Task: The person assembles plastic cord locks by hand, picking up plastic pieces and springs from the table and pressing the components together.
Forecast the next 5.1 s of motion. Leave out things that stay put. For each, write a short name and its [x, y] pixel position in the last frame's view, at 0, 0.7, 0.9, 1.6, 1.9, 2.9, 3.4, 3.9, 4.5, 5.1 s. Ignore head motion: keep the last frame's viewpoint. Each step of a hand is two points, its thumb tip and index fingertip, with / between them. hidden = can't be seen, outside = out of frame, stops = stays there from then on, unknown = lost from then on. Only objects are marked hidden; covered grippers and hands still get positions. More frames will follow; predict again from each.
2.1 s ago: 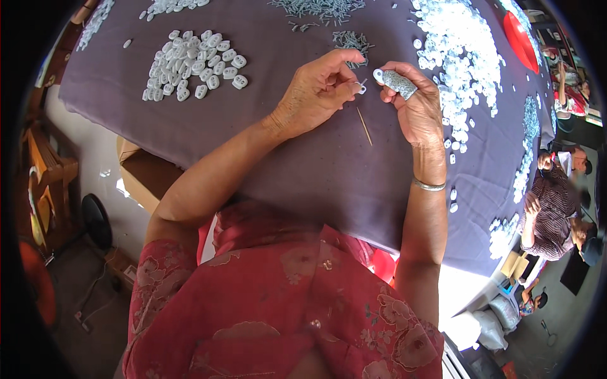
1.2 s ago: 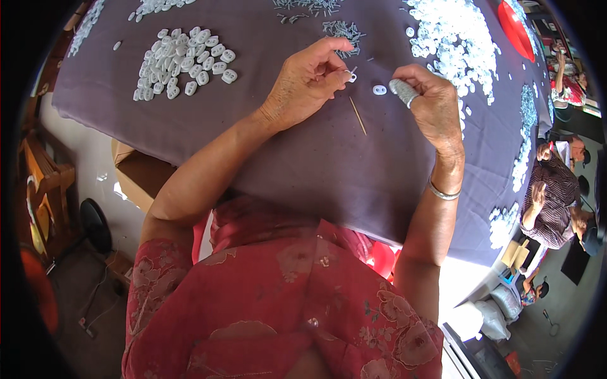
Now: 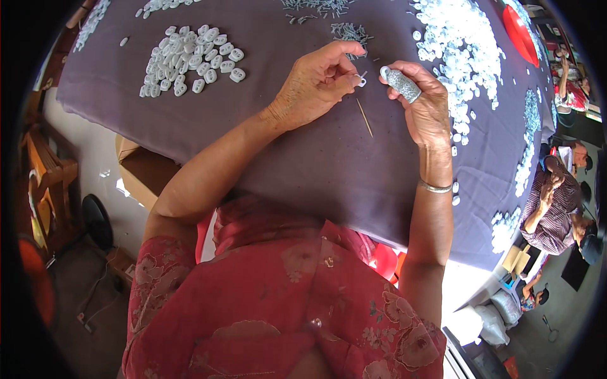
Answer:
white cord lock plunger with spring: [361, 81] [361, 85] [361, 85] [361, 86] [360, 84] [361, 87] [360, 96] hidden hidden hidden
white oval cord lock housing: [385, 73] [371, 70] [369, 71] [364, 75] [362, 76] [369, 86] [365, 93] [362, 98] [360, 106] hidden
left hand: [357, 81]/[364, 55] [357, 84]/[366, 53] [356, 85]/[366, 53] [357, 85]/[364, 55] [357, 83]/[361, 55] [359, 75]/[366, 57] [361, 88]/[367, 63] [360, 89]/[374, 72] [359, 95]/[377, 76] [355, 100]/[377, 87]
right hand: [394, 77]/[389, 66] [381, 75]/[376, 63] [380, 75]/[375, 63] [375, 79]/[369, 68] [372, 79]/[365, 67] [359, 93]/[370, 77] [350, 93]/[363, 77] [350, 103]/[369, 96] [342, 112]/[367, 105] [347, 116]/[362, 113]

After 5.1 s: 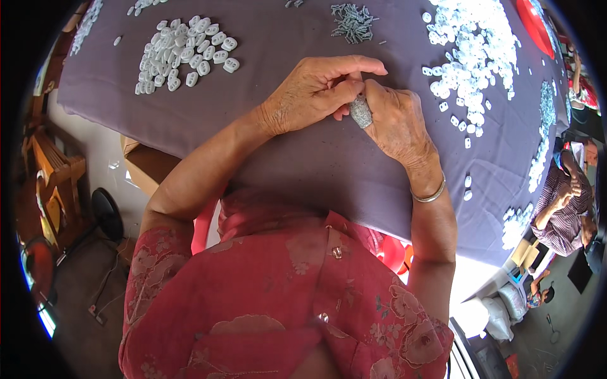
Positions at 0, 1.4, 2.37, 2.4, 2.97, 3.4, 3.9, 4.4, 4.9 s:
white cord lock plunger: hidden hidden hidden hidden [381, 71] [361, 47] [358, 45] [367, 55] [369, 64]
left hand: [360, 86]/[384, 73] [286, 44]/[289, 30] [366, 73]/[369, 66] [367, 75]/[371, 67] [376, 75]/[384, 47] [359, 51]/[361, 26] [356, 46]/[353, 21] [365, 58]/[366, 29] [365, 63]/[369, 34]
right hand: [352, 103]/[369, 100] [451, 95]/[448, 82] [441, 110]/[446, 107] [439, 106]/[443, 104] [389, 74]/[389, 69] [411, 65]/[408, 54] [389, 45]/[388, 38] [384, 48]/[380, 44] [387, 56]/[374, 43]

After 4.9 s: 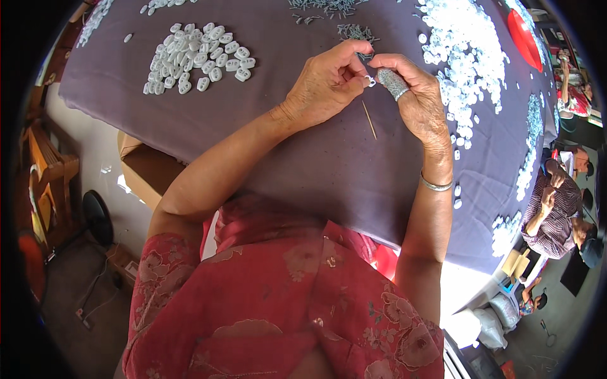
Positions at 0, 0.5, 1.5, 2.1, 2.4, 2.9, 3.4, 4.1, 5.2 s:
white oval cord lock housing: hidden hidden hidden hidden hidden hidden hidden [383, 76] [372, 82]
right hand: [386, 74]/[375, 62] [389, 85]/[374, 69] [387, 85]/[376, 74] [384, 82]/[378, 67] [441, 81]/[432, 65] [441, 107]/[440, 100] [430, 111]/[432, 100] [388, 79]/[382, 65] [377, 87]/[374, 74]

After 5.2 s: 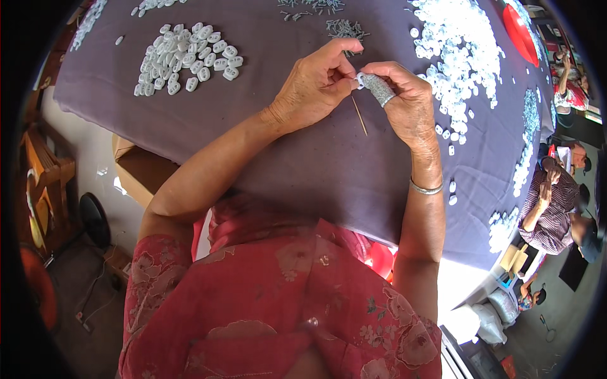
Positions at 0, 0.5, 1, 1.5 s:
right hand: [367, 83]/[364, 69] [352, 88]/[361, 66] [349, 88]/[359, 72] [344, 89]/[358, 77]

